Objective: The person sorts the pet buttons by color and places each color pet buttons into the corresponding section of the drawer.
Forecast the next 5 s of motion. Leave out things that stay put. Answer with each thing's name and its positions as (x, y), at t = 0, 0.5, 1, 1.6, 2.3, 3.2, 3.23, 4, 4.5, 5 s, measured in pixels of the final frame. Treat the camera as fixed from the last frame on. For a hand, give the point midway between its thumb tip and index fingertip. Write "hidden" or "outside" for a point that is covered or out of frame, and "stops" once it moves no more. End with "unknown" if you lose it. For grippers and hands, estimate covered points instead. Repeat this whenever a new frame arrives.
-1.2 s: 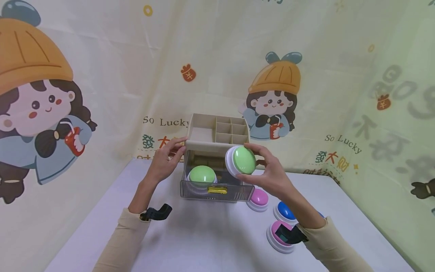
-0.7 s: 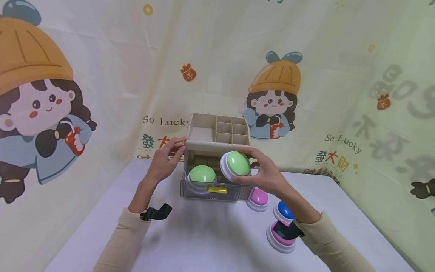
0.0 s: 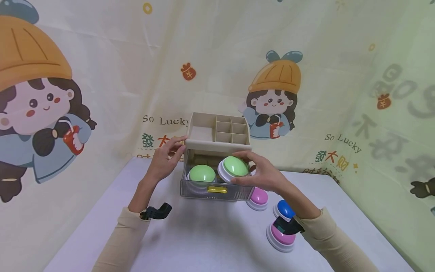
translucent drawer with gold handle: (217, 182) (217, 182) (217, 182) (217, 182) (217, 182) (217, 182) (217, 182) (217, 174) (217, 163) (217, 159)
right hand: (232, 168) (236, 165) (243, 167) (242, 188) (229, 208) (218, 196) (218, 196) (218, 185) (216, 170) (217, 164)

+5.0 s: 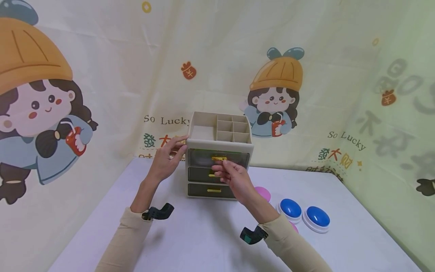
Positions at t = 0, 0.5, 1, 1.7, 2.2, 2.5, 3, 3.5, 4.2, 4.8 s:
translucent drawer with gold handle: (215, 175) (215, 175) (215, 175) (215, 175) (216, 175) (216, 176) (215, 180) (215, 186) (215, 194) (214, 197)
right hand: (219, 163) (217, 166) (216, 179) (214, 184) (216, 178) (216, 178) (217, 185) (215, 194) (216, 206) (214, 211)

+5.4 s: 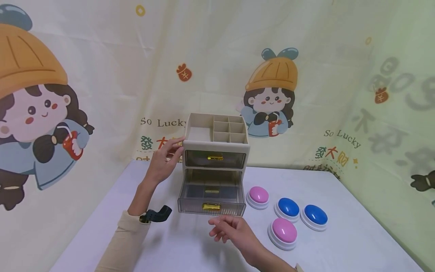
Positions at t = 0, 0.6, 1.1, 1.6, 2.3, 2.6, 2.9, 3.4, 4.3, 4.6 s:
right hand: (210, 224) (219, 234) (229, 236) (243, 229) (260, 212) (267, 207) (273, 202) (282, 203) (286, 203) (285, 204)

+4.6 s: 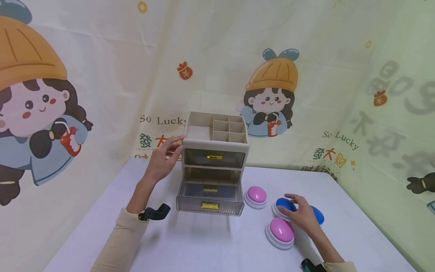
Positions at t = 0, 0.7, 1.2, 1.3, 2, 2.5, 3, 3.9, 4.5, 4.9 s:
blue pet button: (284, 209) (283, 208) (284, 209) (284, 207) (281, 204) (277, 202) (271, 198) (261, 191) (249, 186) (240, 183)
right hand: (283, 204) (281, 207) (282, 206) (282, 205) (279, 200) (276, 199) (273, 192) (260, 189) (246, 186) (237, 181)

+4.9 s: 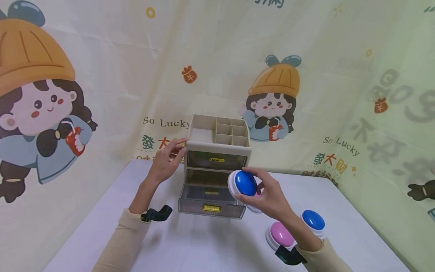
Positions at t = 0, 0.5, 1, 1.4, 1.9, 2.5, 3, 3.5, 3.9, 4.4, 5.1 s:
blue pet button: (243, 185) (233, 184) (225, 185) (221, 184) (213, 185) (205, 186) (200, 189) (199, 196) stops
right hand: (240, 184) (231, 181) (222, 182) (216, 182) (208, 183) (200, 184) (196, 188) (197, 185) (199, 183) (202, 193) (223, 190)

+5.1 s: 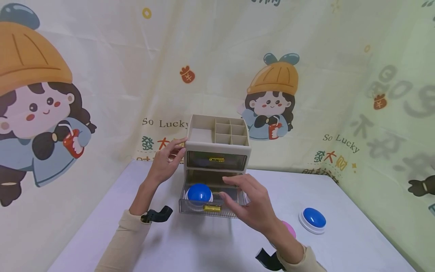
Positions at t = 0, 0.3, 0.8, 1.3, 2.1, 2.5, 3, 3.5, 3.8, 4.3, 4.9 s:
right hand: (222, 189) (238, 183) (257, 177) (269, 174) (272, 183) (283, 181) (294, 187) (301, 192) (299, 197) (305, 201) (311, 207)

